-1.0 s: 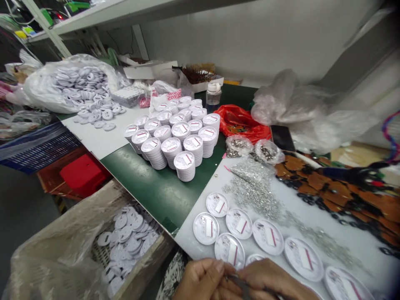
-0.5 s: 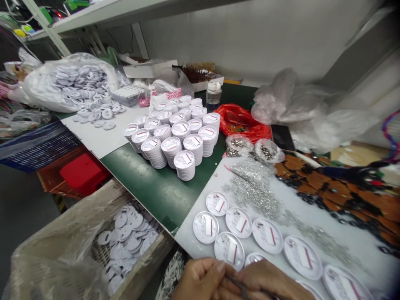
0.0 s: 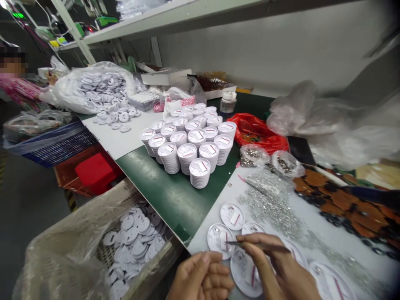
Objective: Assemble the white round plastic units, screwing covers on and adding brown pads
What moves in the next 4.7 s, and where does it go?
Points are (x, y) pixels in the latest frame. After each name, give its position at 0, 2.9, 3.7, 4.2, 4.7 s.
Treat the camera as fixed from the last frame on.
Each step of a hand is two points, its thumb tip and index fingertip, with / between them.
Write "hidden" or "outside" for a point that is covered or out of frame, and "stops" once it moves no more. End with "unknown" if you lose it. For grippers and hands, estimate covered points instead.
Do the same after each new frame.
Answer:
metal tweezers: (256, 246) hidden (259, 174) stops
left hand: (214, 251)/(222, 259) (289, 131)/(290, 134) unknown
right hand: (246, 240)/(240, 237) (263, 182)/(262, 181) (393, 283)/(369, 273) outside outside

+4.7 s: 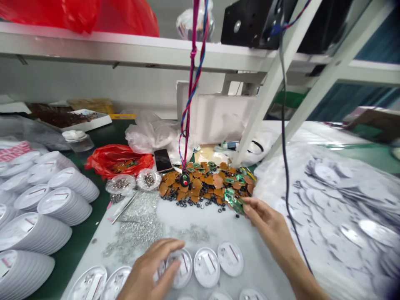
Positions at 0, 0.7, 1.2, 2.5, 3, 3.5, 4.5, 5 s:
brown pad with wire: (240, 204) (242, 244) (243, 253) (233, 252) stops
brown pad with wire: hidden hidden hidden hidden hidden (223, 198) (213, 260) (213, 262)
right hand: (245, 205)/(242, 200) (254, 243)/(246, 235) (248, 242)/(244, 251) (233, 197)/(228, 198) (218, 197)/(220, 190) (220, 201)/(221, 195) (218, 250)/(214, 257) (219, 251)/(215, 258)

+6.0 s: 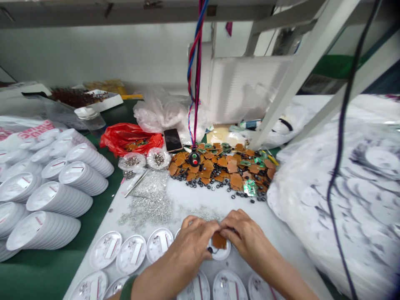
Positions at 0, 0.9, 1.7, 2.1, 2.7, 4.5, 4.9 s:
brown pad with wire: hidden (233, 168) (284, 271) outside (273, 296) (270, 297) (270, 297)
brown pad with wire: hidden hidden hidden hidden hidden (233, 178) (256, 226)
left hand: (206, 250)/(224, 232) (215, 245)/(221, 240) outside/(247, 264) outside/(267, 269) outside/(265, 273) outside/(227, 276) outside/(229, 271)
right hand: (223, 228)/(219, 235) (232, 174)/(237, 169) (290, 254)/(279, 255) (280, 283)/(276, 293) (277, 279)/(273, 290) (227, 177)/(230, 171) (258, 220)/(257, 223)

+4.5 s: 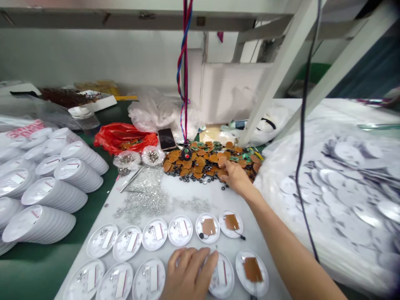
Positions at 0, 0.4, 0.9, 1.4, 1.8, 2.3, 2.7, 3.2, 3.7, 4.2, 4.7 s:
brown pad with wire: (223, 172) (239, 208) (222, 275) (222, 275) (219, 272) stops
brown pad with wire: hidden hidden hidden hidden hidden hidden hidden (244, 187) outside (187, 274) (188, 273)
left hand: (218, 284)/(216, 256) (219, 288)/(218, 252) (216, 283)/(218, 257) (219, 284)/(219, 265) (214, 282)/(222, 271) (218, 279)/(219, 274) (206, 295)/(207, 266) (179, 287)/(188, 258) (175, 282)/(188, 257) (174, 283)/(187, 257) (177, 282)/(187, 264)
right hand: (218, 172)/(220, 166) (241, 204)/(241, 207) (227, 263)/(228, 272) (228, 258)/(224, 267) (232, 257)/(223, 259) (233, 180)/(236, 173) (234, 184)/(237, 178) (246, 195)/(241, 190) (202, 289)/(200, 292) (198, 261)/(194, 270) (198, 258)/(194, 266)

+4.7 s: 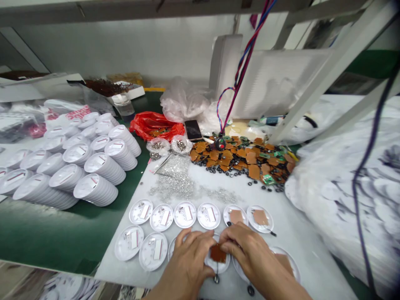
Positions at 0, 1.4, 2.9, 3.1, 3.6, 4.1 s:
brown pad with wire: hidden (267, 181) (211, 213) stops
left hand: (204, 259)/(217, 245) (196, 248)/(211, 253) (203, 217)/(212, 212) (208, 215)/(216, 214) (204, 219)/(215, 214) (181, 229)/(191, 204)
right hand: (226, 243)/(222, 249) (268, 183)/(270, 182) (215, 202)/(213, 210) (216, 200)/(214, 204) (266, 179)/(270, 179) unknown

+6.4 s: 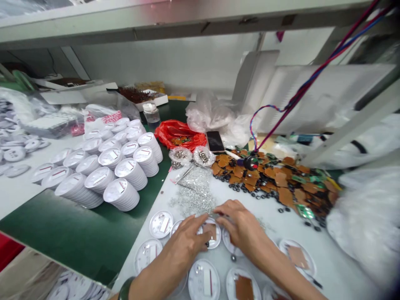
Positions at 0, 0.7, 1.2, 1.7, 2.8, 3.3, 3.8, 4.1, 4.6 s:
brown pad with wire: hidden hidden outside (206, 283) stops
brown pad with wire: hidden hidden hidden hidden (291, 199) (287, 196) (259, 223) (203, 235) (200, 229)
left hand: (203, 243)/(214, 239) (198, 243)/(214, 236) outside/(209, 262) outside/(207, 265) outside/(204, 287) (175, 248)/(187, 221) (181, 249)/(190, 221) (176, 241)/(189, 224) (169, 242)/(188, 219)

